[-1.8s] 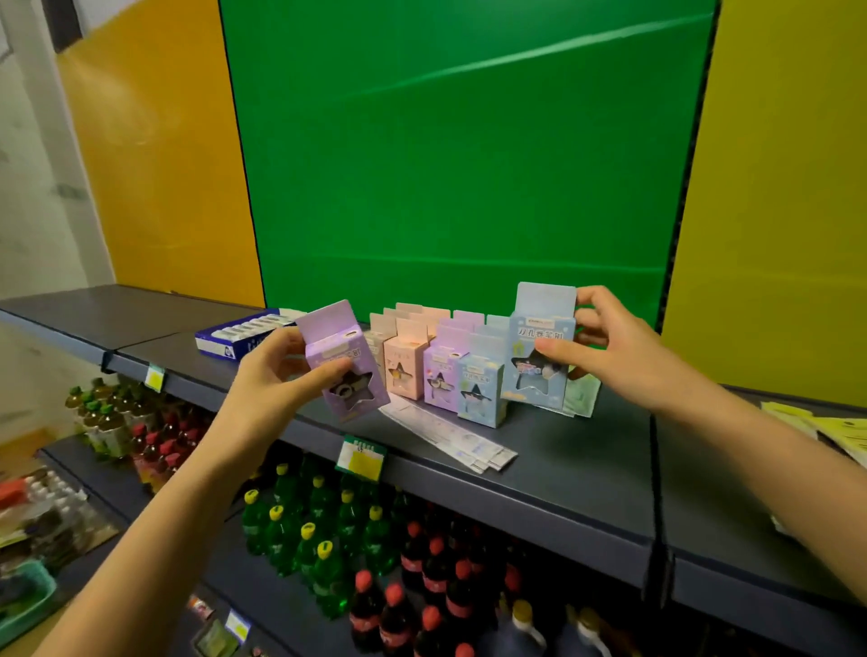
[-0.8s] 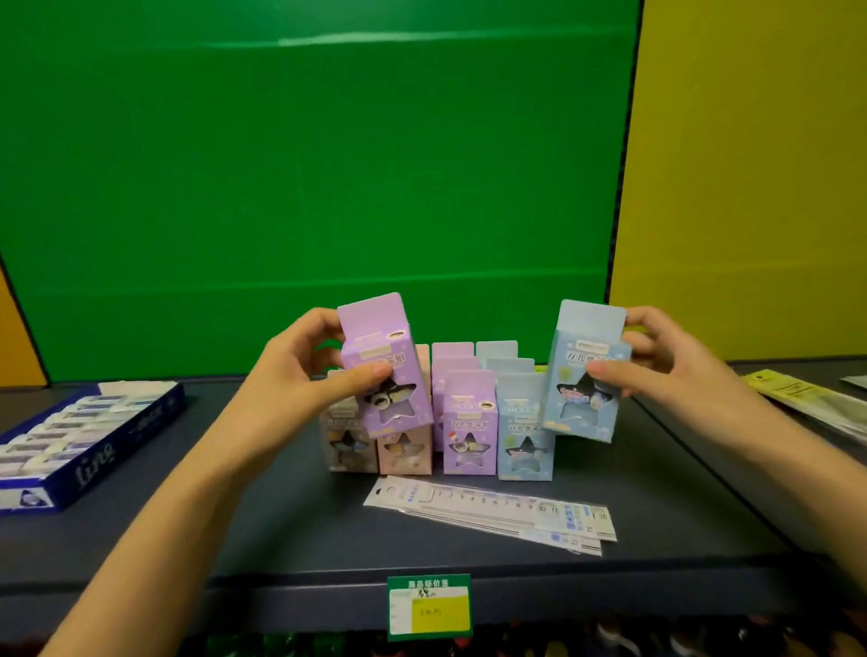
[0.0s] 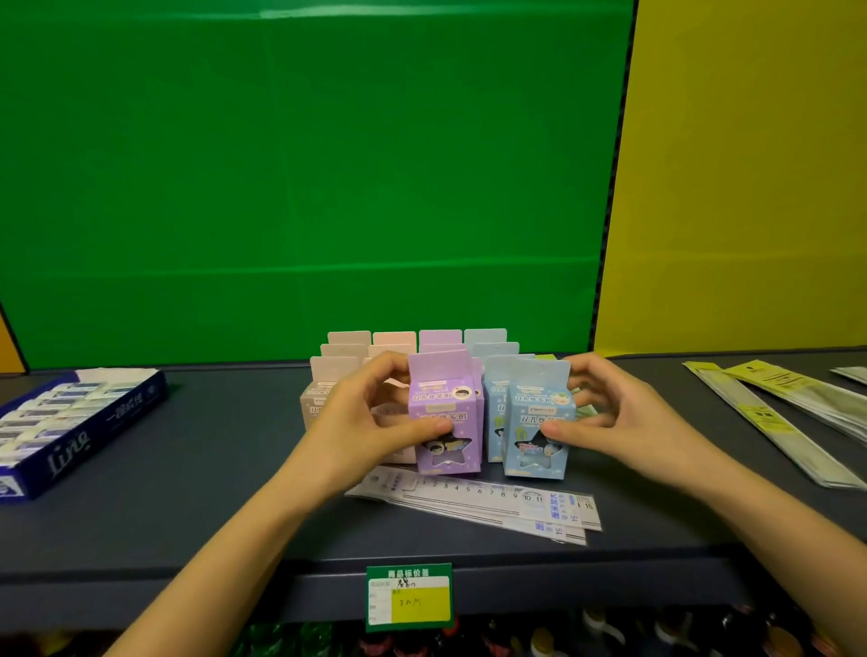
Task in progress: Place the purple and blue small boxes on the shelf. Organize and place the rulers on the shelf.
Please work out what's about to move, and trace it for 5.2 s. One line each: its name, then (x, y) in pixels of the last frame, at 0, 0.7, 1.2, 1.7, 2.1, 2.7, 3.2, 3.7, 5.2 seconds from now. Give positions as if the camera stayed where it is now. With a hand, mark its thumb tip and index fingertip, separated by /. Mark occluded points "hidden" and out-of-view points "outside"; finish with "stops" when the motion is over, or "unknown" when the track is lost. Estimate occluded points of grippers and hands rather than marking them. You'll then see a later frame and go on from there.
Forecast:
purple small box with star window: (446, 413) (455, 422) (463, 430) stops
short white packaged ruler: (477, 497) (477, 497) (477, 497) (477, 497) (477, 497) (487, 518) (498, 481) (391, 410) outside
short white packaged ruler: (477, 517) (477, 517) (477, 517) (477, 517) (477, 517) (477, 517) (477, 517) (467, 517) outside
left hand: (451, 424)/(441, 374) (463, 431)/(450, 379) (468, 431)/(468, 378) (459, 440)/(449, 381) (441, 516)/(434, 447) (437, 556)/(420, 511) (439, 535)/(409, 508) (341, 526)/(374, 464) outside
right hand: (547, 430)/(541, 375) (533, 434)/(535, 381) (533, 432)/(541, 376) (547, 436)/(563, 382) (539, 531)/(531, 472) (556, 540)/(561, 455) (589, 541)/(607, 511) (539, 549)/(541, 513) outside

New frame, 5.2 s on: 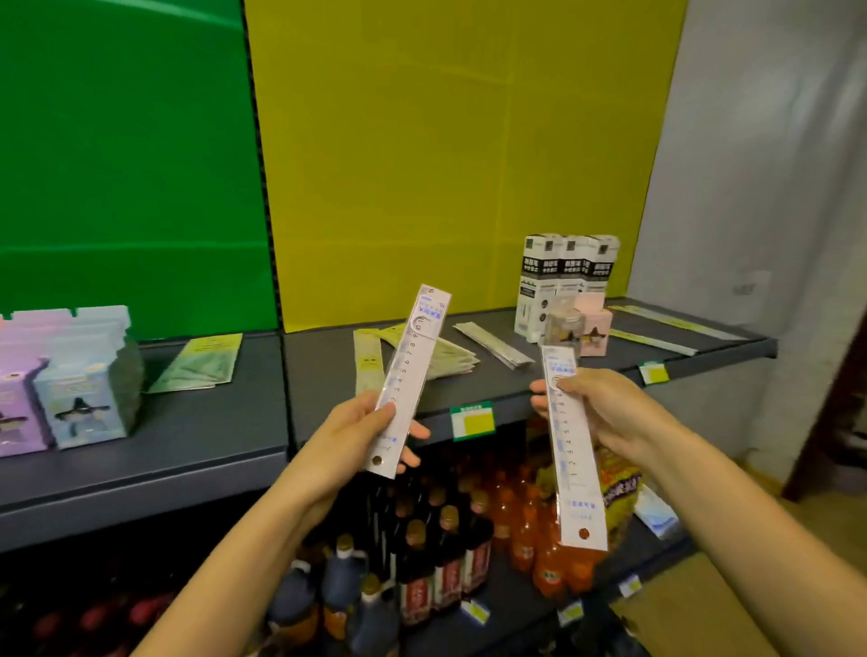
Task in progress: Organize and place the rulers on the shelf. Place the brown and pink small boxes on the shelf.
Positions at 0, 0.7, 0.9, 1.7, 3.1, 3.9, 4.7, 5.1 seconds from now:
short white packaged ruler: (408, 381) (455, 316) (441, 305) (429, 291) (457, 302) (476, 343) (477, 355) (480, 355)
short white packaged ruler: (574, 447) (527, 333) (518, 312) (514, 317) (519, 330) hidden hidden hidden
left hand: (397, 403)/(419, 397) (457, 323)/(466, 320) (444, 307)/(451, 305) (439, 294)/(442, 290) (475, 291)/(470, 294) (497, 335)/(496, 332) (485, 315)/(495, 324) (512, 309)/(513, 314)
right hand: (553, 380)/(535, 375) (538, 284)/(542, 274) (531, 275)/(534, 247) (516, 312)/(514, 314) (508, 279)/(496, 246) (504, 324)/(501, 312) (503, 321)/(488, 320) (507, 317)/(492, 304)

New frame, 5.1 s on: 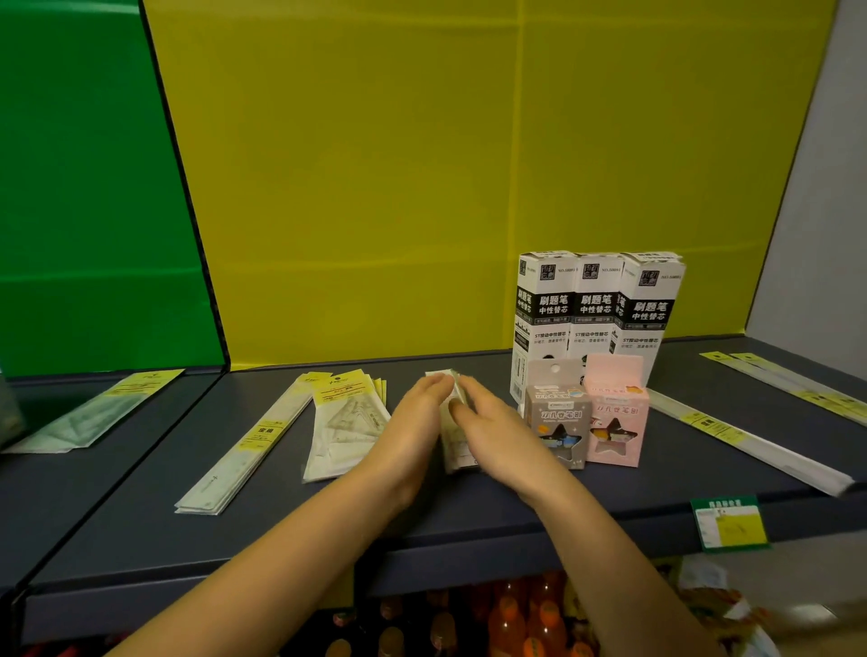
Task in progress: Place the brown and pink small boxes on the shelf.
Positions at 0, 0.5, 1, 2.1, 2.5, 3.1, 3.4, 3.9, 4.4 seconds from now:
short white packaged ruler: (452, 427) (449, 403) stops
brown small box with star window: (557, 417) (566, 415) (446, 374) outside outside outside outside outside outside
pink small box with star window: (615, 413) (624, 410) (570, 375) outside outside outside outside outside outside
left hand: (461, 379)/(477, 381) (584, 446)/(544, 367) (459, 391)/(435, 329) outside outside outside outside outside outside
right hand: (451, 392)/(445, 364) (612, 416)/(661, 341) (559, 377)/(573, 334) outside outside outside outside outside outside

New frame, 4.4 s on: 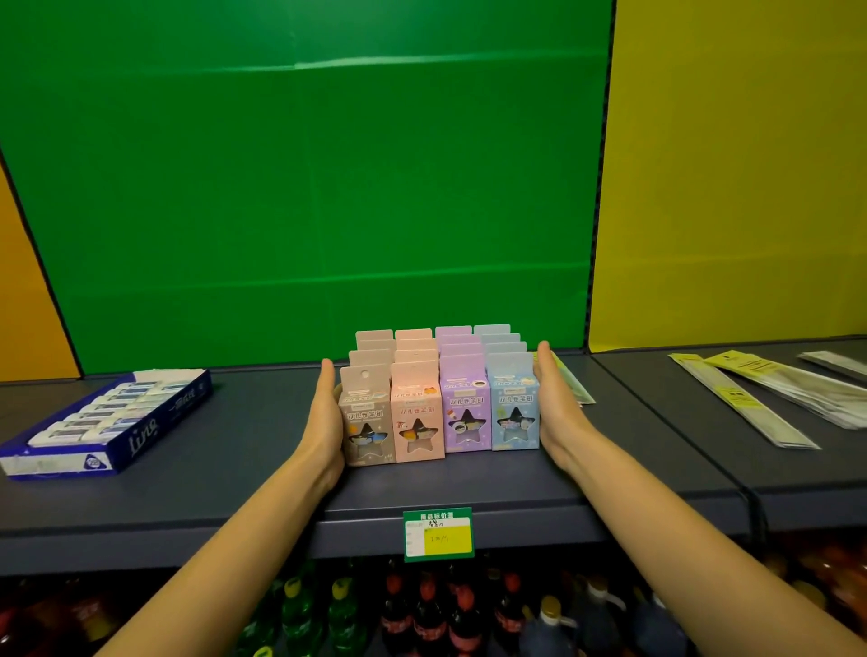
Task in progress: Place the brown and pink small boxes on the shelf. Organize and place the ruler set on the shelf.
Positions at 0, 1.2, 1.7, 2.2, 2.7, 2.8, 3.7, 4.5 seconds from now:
ruler set pouch with yellow header: (574, 383) (607, 342) (700, 332) (837, 312) outside (864, 350) (795, 383) (793, 386)
ruler set pouch with yellow header: hidden (579, 361) (557, 367) (685, 324) (840, 373) (838, 384) hidden hidden
left hand: (332, 355)/(386, 375) (614, 376)/(611, 381) (571, 382)/(526, 358) (669, 315)/(658, 316) (840, 369)/(789, 360) (840, 373)/(791, 363) (820, 362)/(762, 359) (834, 357)/(771, 353)
right hand: (535, 343)/(498, 365) (614, 345)/(618, 353) (706, 333)/(724, 338) outside/(851, 327) outside outside (844, 366)/(862, 377) (854, 349)/(820, 359)

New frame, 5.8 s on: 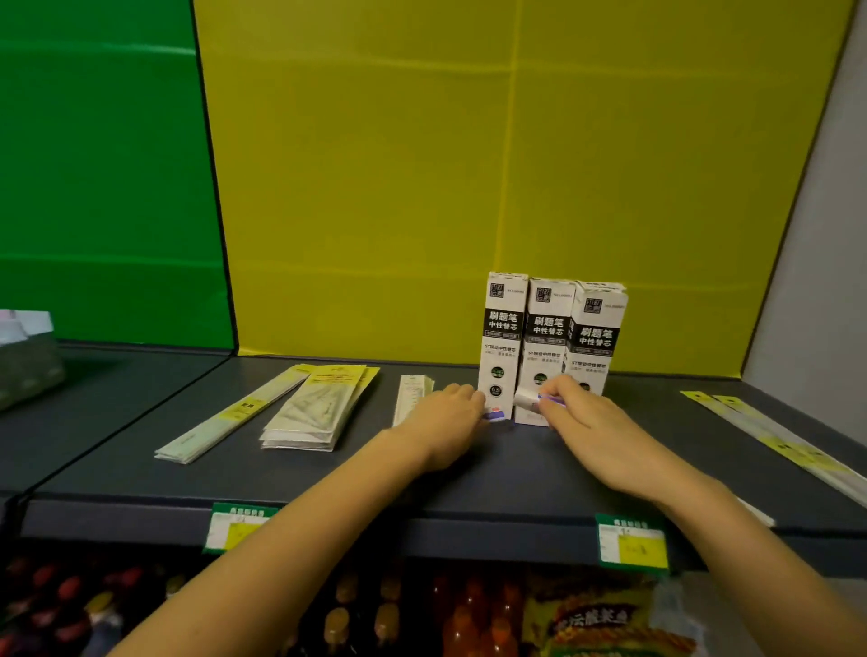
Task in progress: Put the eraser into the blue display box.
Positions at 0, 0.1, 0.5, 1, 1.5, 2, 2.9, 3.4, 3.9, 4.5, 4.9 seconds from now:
small white eraser in blue sleeve: (493, 415) (448, 399) outside outside outside outside outside outside outside outside outside
small white eraser in blue sleeve: (536, 401) (500, 391) (172, 423) outside outside outside outside outside outside outside outside
left hand: (484, 412)/(475, 399) (439, 402)/(434, 392) outside outside outside outside outside outside outside outside outside
right hand: (534, 394)/(532, 401) (487, 391)/(487, 390) (140, 427)/(154, 444) outside outside outside outside outside outside outside outside

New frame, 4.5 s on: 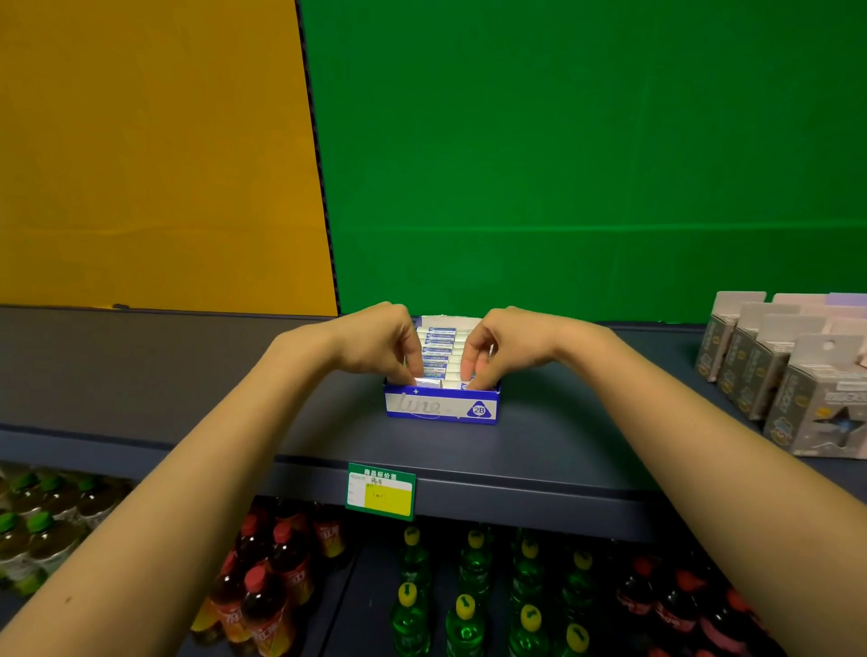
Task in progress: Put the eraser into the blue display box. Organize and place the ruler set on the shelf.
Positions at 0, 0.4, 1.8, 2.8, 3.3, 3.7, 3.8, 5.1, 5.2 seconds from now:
left hand: (414, 376)/(420, 374) (418, 378)/(423, 375) (444, 369)/(448, 352) outside outside unknown
right hand: (470, 387)/(462, 379) (469, 388)/(461, 380) (464, 385)/(452, 359) unknown

